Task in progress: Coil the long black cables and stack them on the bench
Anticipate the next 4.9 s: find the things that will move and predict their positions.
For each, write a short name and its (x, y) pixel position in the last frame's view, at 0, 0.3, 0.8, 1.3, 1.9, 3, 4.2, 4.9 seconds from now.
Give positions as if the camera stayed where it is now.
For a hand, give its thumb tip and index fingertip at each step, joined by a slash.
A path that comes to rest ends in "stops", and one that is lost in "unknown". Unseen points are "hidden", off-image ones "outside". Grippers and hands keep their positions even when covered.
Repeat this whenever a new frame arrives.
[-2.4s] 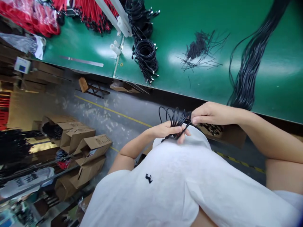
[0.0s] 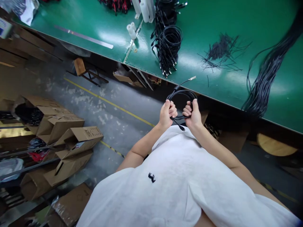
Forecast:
black cable: (182, 104) (179, 99) (190, 95) (209, 87) (214, 90) (216, 70) (185, 94) (185, 73)
left hand: (169, 97)/(173, 106) (168, 100)/(173, 109) (181, 83)/(184, 97) (208, 73)/(203, 87) (211, 80)/(208, 94) (222, 63)/(217, 75) unknown
right hand: (193, 97)/(189, 105) (187, 93)/(186, 103) (194, 87)/(192, 87) (206, 76)/(198, 79) (211, 83)/(200, 87) (214, 79)/(211, 83) (184, 90)/(183, 89) (184, 74)/(181, 82)

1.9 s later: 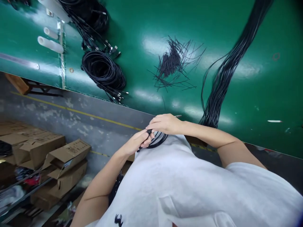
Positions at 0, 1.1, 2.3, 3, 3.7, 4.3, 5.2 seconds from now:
black cable: (155, 137) (158, 109) (136, 131) (133, 105) (136, 112) (144, 113) (148, 119)
left hand: (148, 131)/(152, 137) (154, 113)/(158, 116) unknown
right hand: (150, 131)/(144, 130) (159, 115)/(159, 115) (132, 131)/(135, 123) (130, 109)/(132, 112) (127, 105)/(129, 105) (137, 106)/(139, 108) (149, 109)/(153, 110)

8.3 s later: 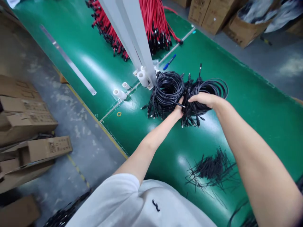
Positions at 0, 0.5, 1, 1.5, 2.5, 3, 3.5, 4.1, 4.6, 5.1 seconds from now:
stack of coiled black cables: (203, 100) (199, 98) (180, 152) stops
left hand: (182, 97)/(189, 99) (175, 144)/(176, 140) (165, 172)/(169, 166) (194, 178)/(202, 172) outside (132, 203)/(129, 209) outside outside outside outside
right hand: (188, 102)/(187, 101) (185, 100)/(190, 95) (169, 214)/(165, 213) outside/(165, 223) outside unknown

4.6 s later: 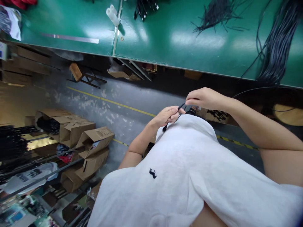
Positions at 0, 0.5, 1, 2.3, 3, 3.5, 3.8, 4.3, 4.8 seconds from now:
black cable: (181, 110) (176, 112) (179, 92) (185, 111) (186, 108) (165, 101) (193, 107) (173, 106) (194, 107)
left hand: (180, 106)/(183, 113) (169, 95)/(172, 101) (174, 97)/(178, 103) (182, 103)/(185, 112) (190, 108)/(191, 114) (159, 89)/(165, 84) (200, 110)/(201, 115) (160, 92)/(169, 88) (204, 110)/(202, 118)
right hand: (186, 100)/(187, 103) (194, 129)/(196, 130) (210, 94)/(210, 92) (197, 95)/(196, 98) (203, 93)/(197, 97) (218, 113)/(215, 118) (204, 108)/(204, 113) (221, 106)/(222, 110) (211, 109)/(209, 113)

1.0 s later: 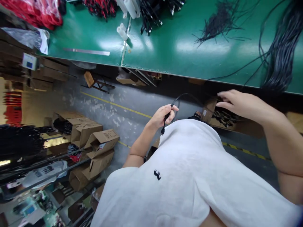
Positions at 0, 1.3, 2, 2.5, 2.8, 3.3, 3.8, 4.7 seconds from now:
black cable: (180, 100) (185, 117) (185, 115) (167, 107) (192, 114) (174, 112) (193, 114) (163, 97)
left hand: (174, 104)/(178, 110) (182, 110)/(185, 119) (188, 115)/(191, 121) (160, 97)/(166, 92) (199, 117)/(200, 122) (161, 99)/(170, 95) (203, 117)/(202, 125) (147, 89)/(153, 83)
right hand: (211, 101)/(211, 99) (197, 103)/(196, 105) (201, 101)/(197, 104) (220, 120)/(218, 124) (203, 116)/(203, 120) (224, 112)/(225, 116) (210, 116)/(210, 120) (241, 105)/(236, 109)

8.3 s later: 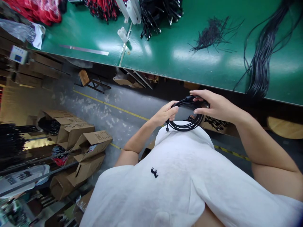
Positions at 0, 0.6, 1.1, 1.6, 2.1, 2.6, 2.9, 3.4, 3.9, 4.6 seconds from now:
black cable: (186, 114) (180, 118) (181, 119) (172, 96) (174, 102) (173, 108) (175, 111) (179, 111) (179, 109) (172, 99)
left hand: (183, 107)/(182, 105) (183, 108)/(181, 109) (183, 116)/(183, 117) (163, 88)/(164, 90) (159, 96)/(162, 103) (161, 95)/(164, 107) (169, 97)/(171, 110) (169, 110)/(175, 116) (171, 105)/(172, 116) (169, 93)/(167, 101)
right hand: (192, 111)/(186, 94) (184, 106)/(179, 104) (184, 112)/(186, 111) (179, 110)/(177, 99) (178, 117)/(175, 111) (179, 98)/(174, 92) (176, 100)/(174, 99) (179, 104)/(175, 101) (176, 101)/(175, 98) (180, 89)/(177, 98)

